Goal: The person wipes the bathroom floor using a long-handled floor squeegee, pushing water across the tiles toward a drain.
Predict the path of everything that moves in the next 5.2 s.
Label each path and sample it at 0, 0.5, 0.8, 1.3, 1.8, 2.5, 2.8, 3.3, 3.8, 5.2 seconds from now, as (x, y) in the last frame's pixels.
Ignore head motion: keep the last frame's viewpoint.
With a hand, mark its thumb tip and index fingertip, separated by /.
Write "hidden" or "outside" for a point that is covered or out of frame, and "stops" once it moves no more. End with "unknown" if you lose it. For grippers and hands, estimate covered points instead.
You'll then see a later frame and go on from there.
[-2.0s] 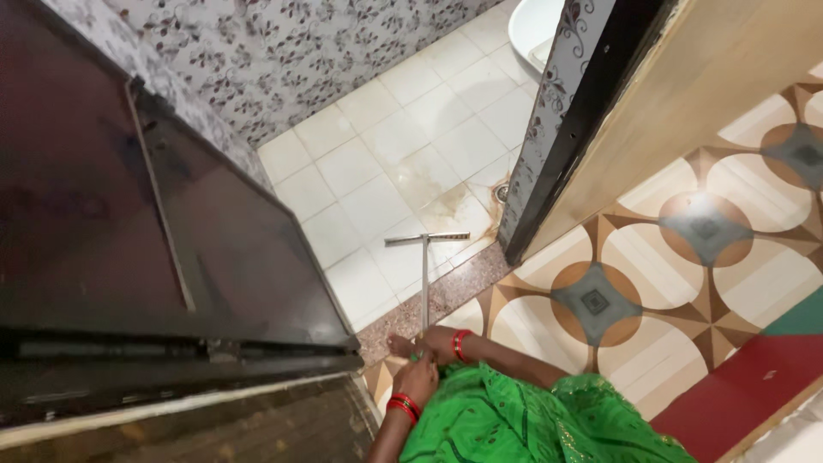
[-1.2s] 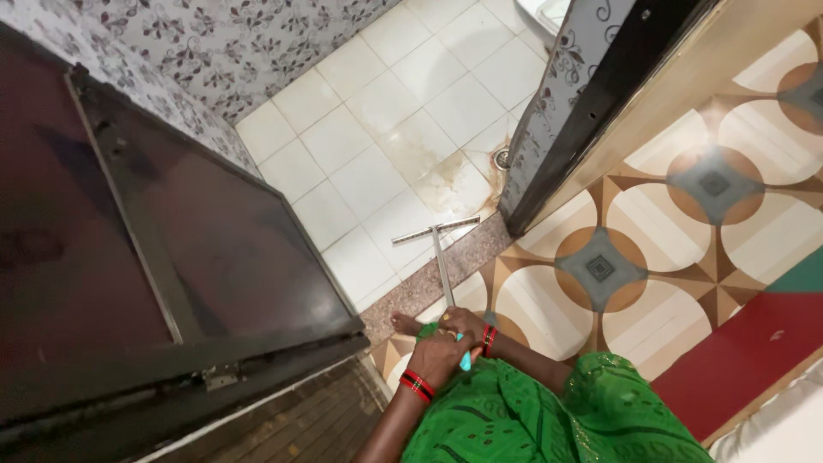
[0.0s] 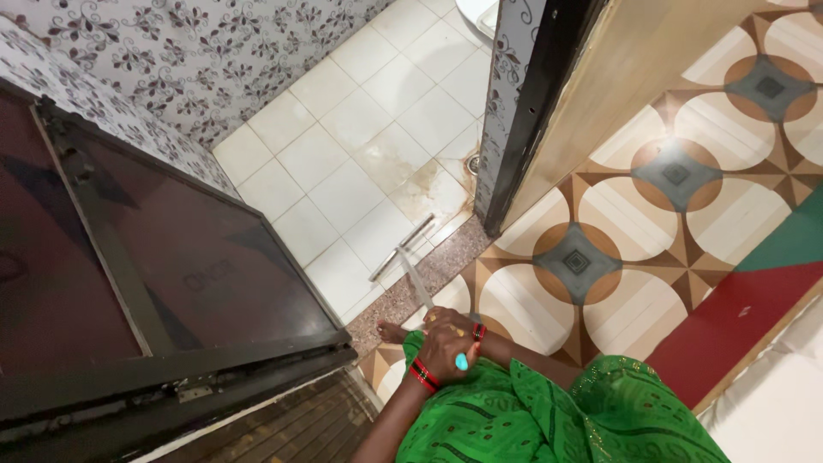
long-handled metal floor squeegee: (414, 274) (399, 264) (416, 272) (405, 246) (399, 242) (378, 247) (360, 259) (362, 306) (391, 350) (340, 290)
left hand: (476, 345)/(467, 352) (459, 347)/(453, 350) (469, 351)/(461, 355) (459, 322)/(454, 324) (459, 325)/(450, 330) (434, 327)/(439, 310) (437, 319)/(438, 303) (454, 348)/(444, 330) (479, 378)/(466, 370) (431, 317)/(433, 308)
right hand: (438, 346)/(429, 337) (424, 338)/(418, 334) (427, 345)/(418, 338) (415, 306)/(415, 305) (414, 311)/(410, 306) (418, 341)/(399, 331) (416, 339)/(404, 334) (435, 372)/(417, 371) (451, 426)/(428, 427) (390, 342)/(368, 338)

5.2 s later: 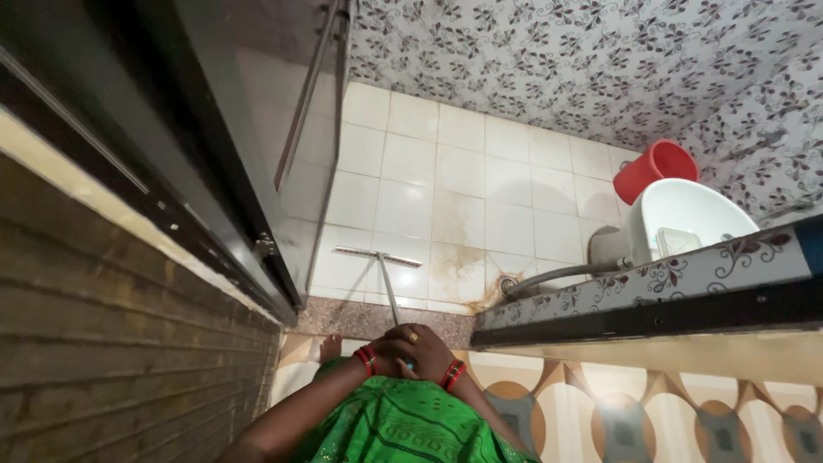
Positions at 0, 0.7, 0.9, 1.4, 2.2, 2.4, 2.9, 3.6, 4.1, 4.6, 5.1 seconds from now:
long-handled metal floor squeegee: (387, 284) (398, 237) (399, 231) (397, 217) (410, 191) (403, 195) (398, 194) (394, 190) (399, 187) (416, 171) (428, 190)
left hand: (418, 369)/(426, 364) (420, 321)/(426, 319) (421, 317)/(428, 308) (423, 294)/(430, 283) (403, 272)/(405, 266) (384, 280)/(381, 268) (367, 273)/(376, 258) (359, 268)/(361, 264) (354, 258)/(360, 255) (375, 235)/(380, 233) (375, 246)/(378, 246)
right hand: (399, 362)/(386, 341) (406, 302)/(397, 283) (405, 299)/(393, 278) (407, 270)/(395, 257) (401, 256)/(387, 234) (394, 269)/(376, 245) (369, 260)/(357, 254) (362, 260)/(353, 257) (364, 251)/(353, 245) (377, 231)/(369, 224) (380, 245)/(370, 236)

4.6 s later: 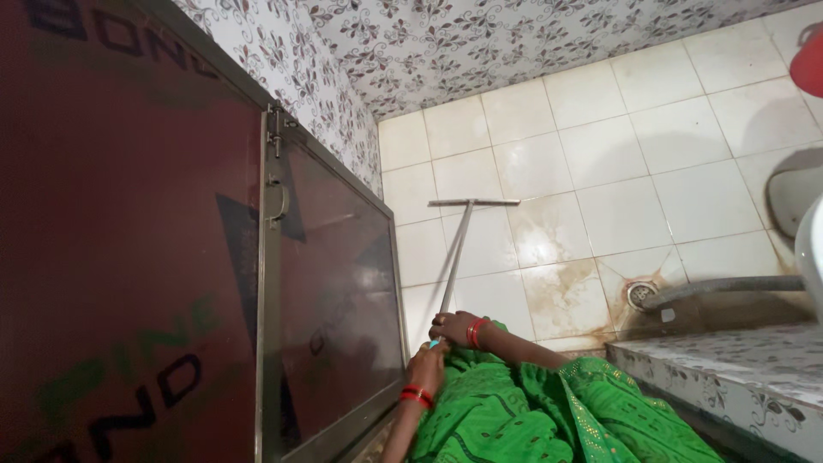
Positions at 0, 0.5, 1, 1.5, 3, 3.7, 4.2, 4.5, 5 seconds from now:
long-handled metal floor squeegee: (458, 251) (482, 265) (498, 275) (517, 251) (549, 329) (559, 377) (560, 375) (571, 420) (566, 432)
left hand: (441, 353)/(446, 346) (445, 365)/(450, 361) (463, 388)/(470, 380) (490, 354)/(495, 350) (566, 458)/(548, 428) outside outside outside outside
right hand: (442, 344)/(431, 338) (451, 360)/(438, 351) (472, 378)/(458, 365) (496, 347)/(483, 332) (533, 404)/(520, 383) (547, 457)/(539, 435) (546, 458)/(540, 448) outside outside

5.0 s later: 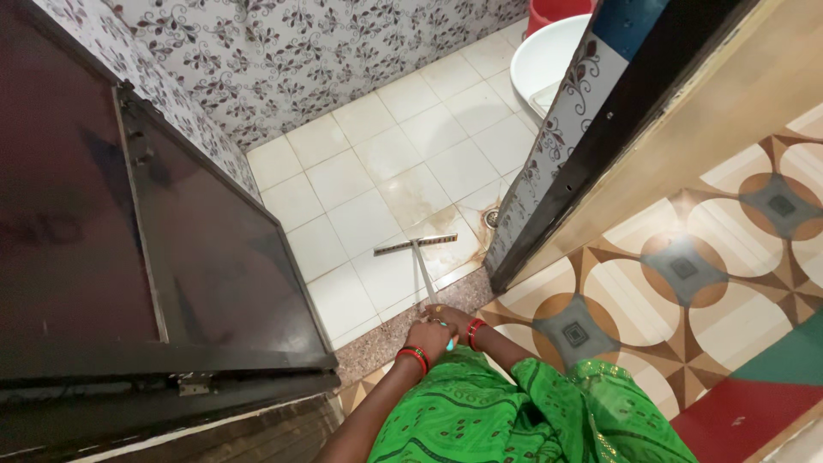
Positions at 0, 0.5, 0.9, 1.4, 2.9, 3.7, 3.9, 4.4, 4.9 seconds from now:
long-handled metal floor squeegee: (423, 271) (430, 276) (439, 286) (484, 300) (483, 278) (462, 265) (457, 256) (456, 268) (447, 253)
left hand: (446, 336)/(449, 337) (449, 349)/(453, 345) (472, 358)/(466, 355) (540, 359)/(532, 353) (590, 360)/(595, 360) (562, 352)/(567, 347) (544, 345)/(546, 343) (558, 355)/(556, 341) (528, 336)/(525, 333)
right hand: (424, 327)/(417, 322) (435, 347)/(423, 336) (449, 357)/(435, 346) (536, 335)/(519, 326) (602, 343)/(590, 330) (570, 331)/(555, 323) (542, 322)/(530, 318) (554, 327)/(544, 321) (518, 317)/(512, 316)

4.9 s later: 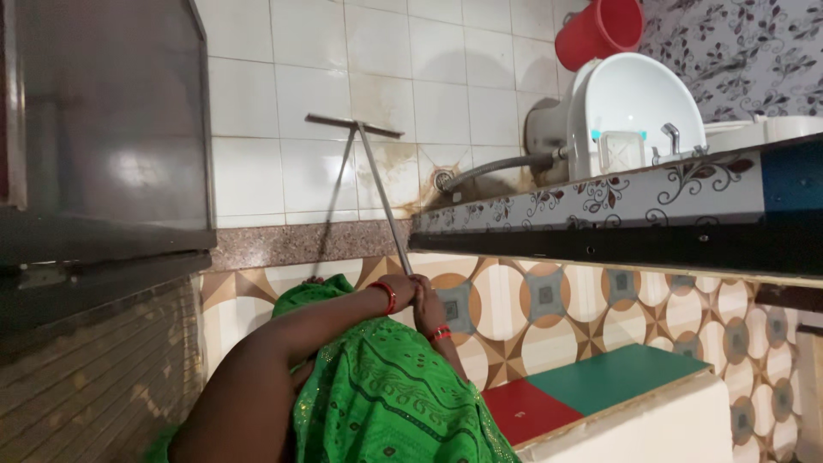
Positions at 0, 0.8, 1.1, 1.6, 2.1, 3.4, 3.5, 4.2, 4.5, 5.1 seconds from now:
long-handled metal floor squeegee: (381, 186) (382, 209) (385, 234) (406, 261) (394, 300) (380, 281) (380, 276) (382, 275) (398, 255) (356, 288)
left hand: (412, 301)/(410, 297) (436, 302)/(432, 299) (447, 323)/(447, 314) (430, 340)/(425, 330) (386, 417)/(385, 404) (351, 395)/(348, 373) (351, 392)/(348, 371) (345, 381)/(347, 362) (368, 352)/(364, 343) (325, 413)/(322, 391)
right hand: (418, 284)/(411, 279) (440, 285)/(428, 275) (453, 313)/(437, 298) (432, 362)/(433, 318) (398, 423)/(370, 393) (359, 382)/(345, 374) (358, 380)/(342, 370) (359, 381)/(347, 369) (370, 360)/(357, 349) (335, 415)/(299, 412)

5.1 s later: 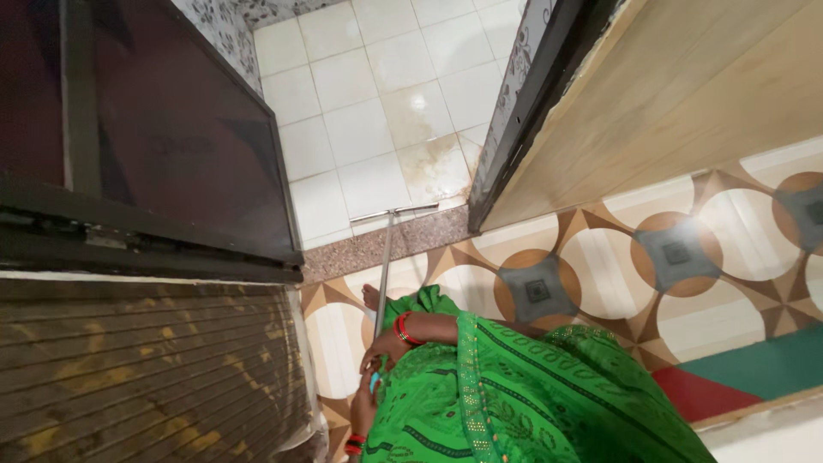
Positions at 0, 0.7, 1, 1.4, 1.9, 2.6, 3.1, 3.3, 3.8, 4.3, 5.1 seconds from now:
long-handled metal floor squeegee: (386, 261) (386, 251) (395, 230) (403, 237) (425, 234) (447, 232) (466, 235) (463, 226) (443, 208) (427, 183) (412, 164)
left hand: (377, 373)/(373, 355) (393, 337)/(393, 329) (416, 321)/(414, 313) (433, 320)/(425, 312) (464, 293)/(457, 280) (516, 303)/(513, 291) (540, 313)/(544, 301) (541, 318)/(539, 311) (511, 305)/(516, 297) (471, 273)/(484, 258) (438, 248)/(449, 235)
right hand: (387, 376)/(357, 374) (391, 328)/(367, 318) (407, 314)/(393, 306) (423, 313)/(408, 304) (450, 282)/(433, 262) (506, 313)/(510, 270) (540, 319)/(544, 286) (523, 313)/(530, 282) (498, 295)/(512, 267) (468, 270)/(482, 242) (436, 248)/(450, 227)

